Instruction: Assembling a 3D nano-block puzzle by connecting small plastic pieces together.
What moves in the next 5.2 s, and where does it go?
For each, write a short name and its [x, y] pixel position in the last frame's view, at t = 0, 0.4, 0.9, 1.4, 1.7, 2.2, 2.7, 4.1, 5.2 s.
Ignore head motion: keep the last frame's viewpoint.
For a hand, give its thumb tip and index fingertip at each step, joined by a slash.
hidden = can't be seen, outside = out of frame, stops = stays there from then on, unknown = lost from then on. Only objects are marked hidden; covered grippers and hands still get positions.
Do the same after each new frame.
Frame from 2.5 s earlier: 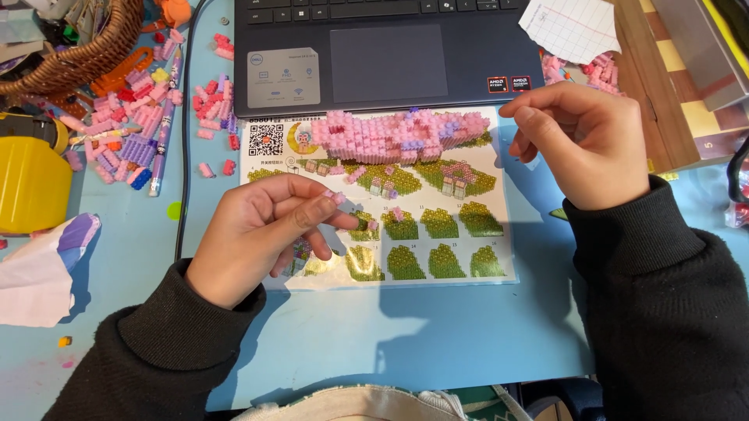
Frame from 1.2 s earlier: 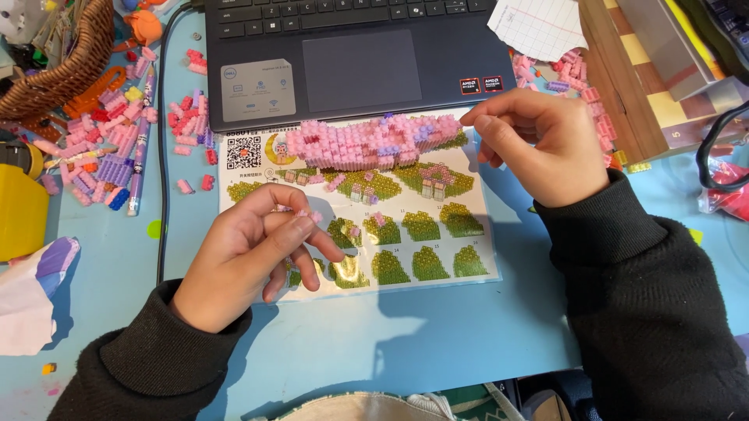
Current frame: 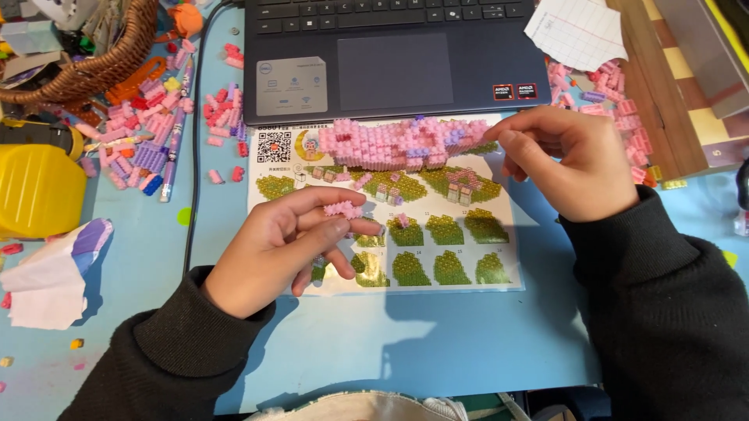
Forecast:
small pink block assembly: [343, 210] [344, 212] [348, 215] [351, 217] [351, 218] [351, 219] [342, 219] [350, 208] [367, 215]
tiny pink brick: [403, 221] [403, 221] [403, 221] [403, 221] [403, 221] [403, 221] [403, 221] [395, 215] [379, 214]
left hand: [343, 224]/[365, 199] [345, 224]/[365, 202] [349, 226]/[370, 209] [352, 230]/[374, 214] [351, 231]/[374, 214] [351, 231]/[375, 214] [350, 228]/[363, 223] [343, 212]/[361, 201] [358, 224]/[373, 217]
right hand: [509, 133]/[492, 142] [508, 135]/[493, 145] [506, 137]/[490, 148] [495, 143]/[476, 150] [471, 180]/[460, 175] [459, 199]/[441, 194] [480, 171]/[463, 169] [410, 215]/[390, 208] [388, 225]/[388, 202]

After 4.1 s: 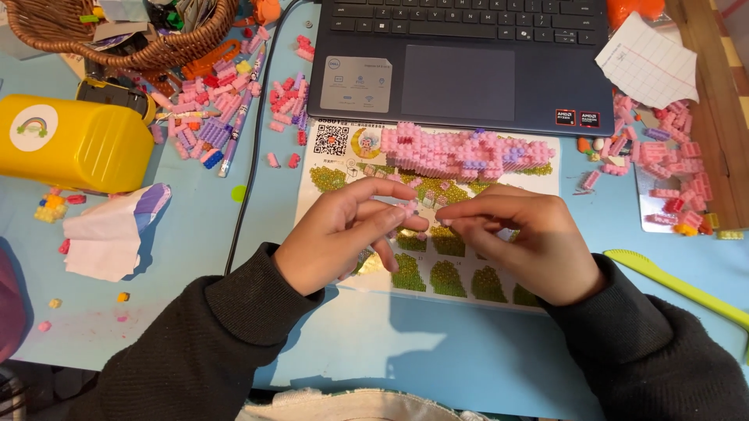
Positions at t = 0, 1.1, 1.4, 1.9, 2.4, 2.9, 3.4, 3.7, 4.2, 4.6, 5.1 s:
small pink block assembly: [408, 209] [422, 218] [422, 218] [424, 220] [424, 221] [426, 222] [421, 229] [427, 242] stops
left hand: [403, 212]/[417, 204] [415, 226]/[427, 221] [416, 227]/[426, 223] [416, 227]/[426, 222] [416, 228]/[427, 221] [420, 236]/[432, 223] [406, 220]/[435, 211] [415, 231]/[429, 216] [417, 241]/[427, 222] stops
right hand: [462, 225]/[443, 215] [441, 231]/[443, 209] [440, 232]/[442, 212] [442, 234]/[443, 213] [441, 234]/[444, 214] [442, 232]/[446, 212] [460, 239]/[444, 204] [437, 268]/[432, 231] [441, 268]/[438, 232] [580, 162]/[587, 155] [568, 162]/[568, 170]

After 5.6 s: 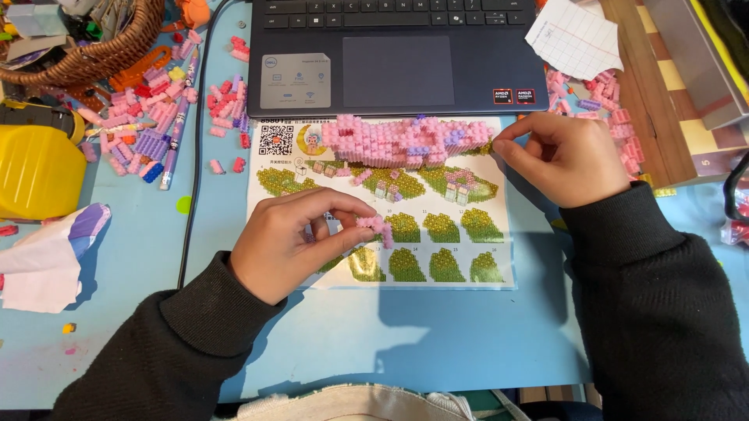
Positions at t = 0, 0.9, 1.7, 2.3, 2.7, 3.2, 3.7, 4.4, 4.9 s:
small pink block assembly: [377, 227] [377, 228] [375, 227] [333, 195] [294, 171] [314, 178] [331, 179] [339, 181] [339, 180]
tiny pink brick: [343, 172] [343, 172] [343, 172] [343, 172] [343, 172] [346, 180] [349, 188] stops
left hand: [367, 235]/[370, 216] [368, 236]/[371, 218] [363, 235]/[364, 218] [324, 203]/[310, 199] [288, 172]/[302, 157] [314, 194]/[294, 195] [321, 194]/[332, 170] [332, 199]/[345, 177] [333, 196]/[342, 182]
right hand: [504, 144]/[505, 149] [502, 147]/[502, 154] [492, 158]/[506, 169] [447, 206]/[464, 216] [385, 215]/[371, 207] [361, 194]/[381, 203] [355, 203]/[354, 191] [359, 200]/[355, 183] [359, 194]/[354, 181]

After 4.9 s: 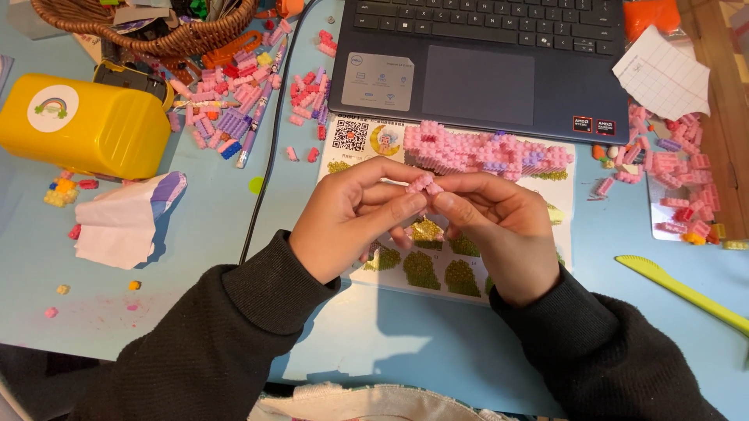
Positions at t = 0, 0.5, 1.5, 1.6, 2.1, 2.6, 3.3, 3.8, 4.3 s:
small pink block assembly: [424, 185] [423, 186] [425, 192] [425, 192] [429, 192] [428, 193] outside outside outside
left hand: [422, 200]/[428, 187] [421, 202]/[429, 189] [413, 193]/[435, 180] [411, 192]/[435, 180] [416, 193]/[438, 180] [412, 197]/[434, 183] outside outside outside
right hand: [439, 201]/[434, 188] [440, 203]/[435, 189] [443, 199]/[437, 186] [442, 200]/[436, 188] [446, 202]/[440, 187] [445, 203]/[437, 189] outside outside outside

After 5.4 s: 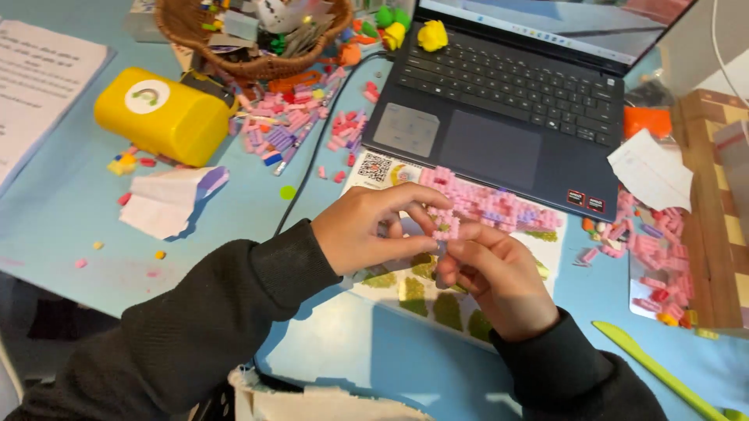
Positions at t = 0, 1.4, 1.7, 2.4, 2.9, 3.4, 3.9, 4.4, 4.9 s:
small pink block assembly: [444, 223] [448, 250] [447, 257] [450, 253] [448, 259] [447, 299] stops
left hand: [428, 246]/[445, 206] [436, 266]/[448, 231] [436, 271]/[452, 238] [435, 269]/[448, 235] [433, 276]/[446, 241] [437, 314]/[449, 280] [434, 308]/[443, 276] [435, 305]/[441, 275] [433, 304]/[442, 269]
right hand: [453, 247]/[447, 241] [470, 247]/[449, 255] [457, 255]/[446, 258] [648, 214]/[619, 231] [632, 207]/[605, 219] [628, 208]/[597, 222] [628, 208]/[601, 222] [593, 224]/[578, 240] [588, 226]/[577, 245]

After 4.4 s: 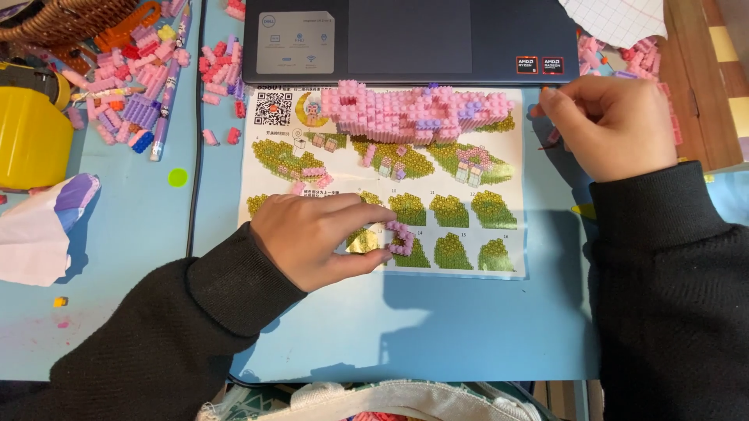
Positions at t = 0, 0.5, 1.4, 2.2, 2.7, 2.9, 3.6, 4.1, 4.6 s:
right hand: [551, 93]/[537, 118] [545, 98]/[537, 125] [536, 104]/[539, 150] [526, 111]/[529, 153] [510, 121]/[511, 164] [512, 120]/[512, 162] [507, 124]/[509, 161] stops

